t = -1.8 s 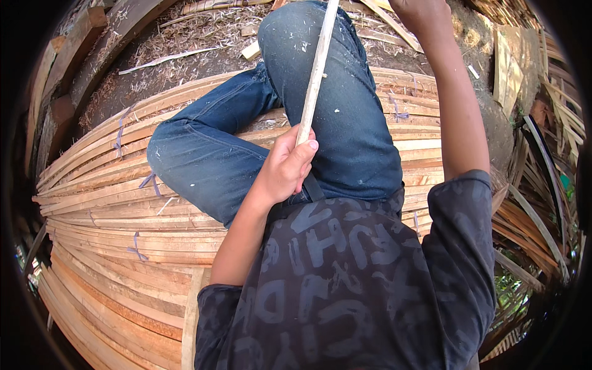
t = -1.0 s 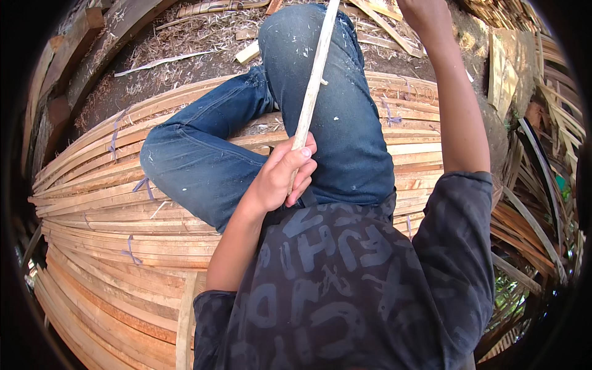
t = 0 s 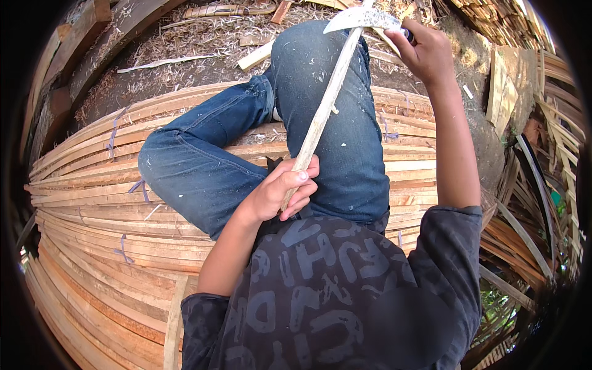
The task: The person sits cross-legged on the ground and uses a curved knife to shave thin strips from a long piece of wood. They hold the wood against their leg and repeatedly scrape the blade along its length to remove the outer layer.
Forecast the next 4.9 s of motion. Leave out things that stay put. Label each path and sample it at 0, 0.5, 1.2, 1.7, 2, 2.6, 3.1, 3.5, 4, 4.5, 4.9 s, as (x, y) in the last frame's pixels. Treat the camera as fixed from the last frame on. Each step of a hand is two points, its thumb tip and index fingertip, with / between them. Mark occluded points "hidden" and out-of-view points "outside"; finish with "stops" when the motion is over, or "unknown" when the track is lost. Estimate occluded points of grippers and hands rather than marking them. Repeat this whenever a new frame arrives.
long pale wooden slat: (333, 90) (337, 101) (341, 84) (336, 87) (349, 85) (351, 87) (349, 87) (342, 100) (340, 98) (334, 107) (339, 95)
curved knife: (371, 18) (354, 79) (460, 25) (382, 38) (433, 16) (369, 100) (475, 20) (421, 77) (433, 10) (365, 70) (422, 0)
left hand: (308, 172)/(305, 182) (309, 172)/(305, 180) (315, 171)/(306, 181) (319, 172)/(323, 166) (322, 175)/(314, 171) (323, 175)/(314, 167) (320, 178)/(310, 171) (307, 179)/(307, 189) (315, 180)/(311, 189) (313, 179)/(308, 191) (315, 173)/(315, 188)
right hand: (397, 18)/(414, 30) (366, 95)/(395, 103) (459, 49)/(466, 74) (392, 50)/(428, 67) (431, 34)/(451, 67) (372, 115)/(410, 122) (475, 39)/(486, 77) (409, 91)/(422, 110) (434, 36)/(439, 43) (395, 83)/(402, 81) (427, 16)/(437, 24)

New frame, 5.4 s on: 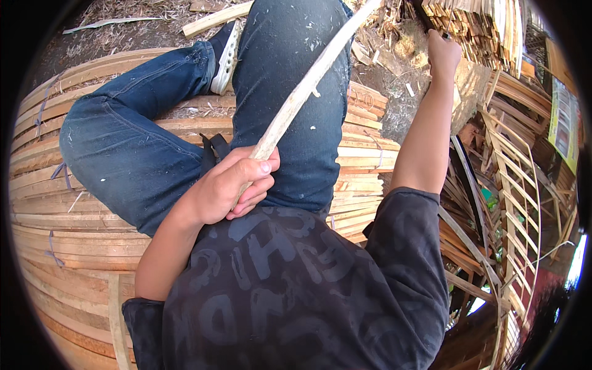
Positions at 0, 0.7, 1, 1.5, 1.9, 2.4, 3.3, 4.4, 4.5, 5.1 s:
long pale wooden slat: (314, 76) (335, 76) (344, 70) (347, 75) (361, 73) (360, 70) (348, 55) (353, 60) (344, 73) (337, 71)
curved knife: (444, 33) (364, 53) (395, 25) (401, 42) (404, 36) (437, 59) (444, 43) (434, 19) (377, 62) (361, 91)
left hand: (271, 159)/(267, 177) (293, 156)/(283, 170) (296, 164)/(280, 171) (291, 172)/(273, 173) (284, 182)/(269, 188) (292, 180)/(275, 183) (267, 174)/(260, 183) (272, 177)/(268, 172) (274, 178)/(263, 173) (273, 172)/(256, 160)
right hand: (431, 33)/(430, 46) (390, 40)/(394, 48) (406, 41)/(409, 50) (412, 45)/(418, 59) (410, 66)/(415, 76) (412, 74)/(415, 90) (418, 87)/(430, 84) (435, 73)/(441, 59) (420, 90)/(424, 68) (391, 133)/(397, 108)

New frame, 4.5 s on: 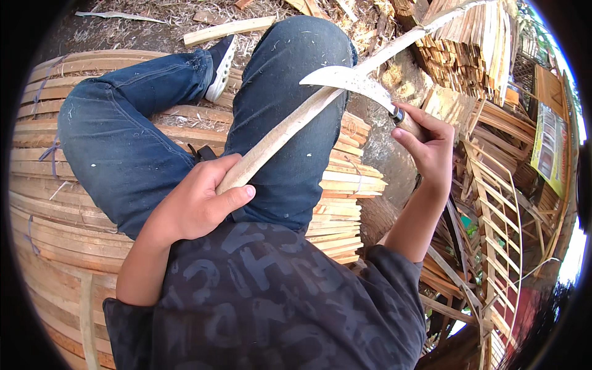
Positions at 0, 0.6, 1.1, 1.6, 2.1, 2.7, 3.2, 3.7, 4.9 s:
long pale wooden slat: (331, 93) (325, 91) (292, 90) (270, 99) (269, 96) (292, 76) (297, 83) (289, 86) (285, 91)
curved knife: (364, 86) (346, 113) (378, 63) (301, 83) (316, 57) (303, 91) (368, 73) (321, 96) (358, 54)
left hand: (256, 189)/(246, 185) (256, 183)/(239, 171) (248, 174)/(239, 155) (244, 169)/(233, 161) (241, 173)/(227, 178) (241, 173)/(234, 171) (242, 170)/(219, 153) (245, 162)/(219, 141) (251, 161)/(228, 139)
right hand: (402, 114)/(408, 94) (372, 155)/(379, 130) (372, 120)/(384, 108) (332, 124)/(344, 110) (344, 100)/(358, 91) (345, 108)/(361, 98) (358, 111)/(357, 107) (331, 128)/(349, 130) (355, 89)/(370, 99)

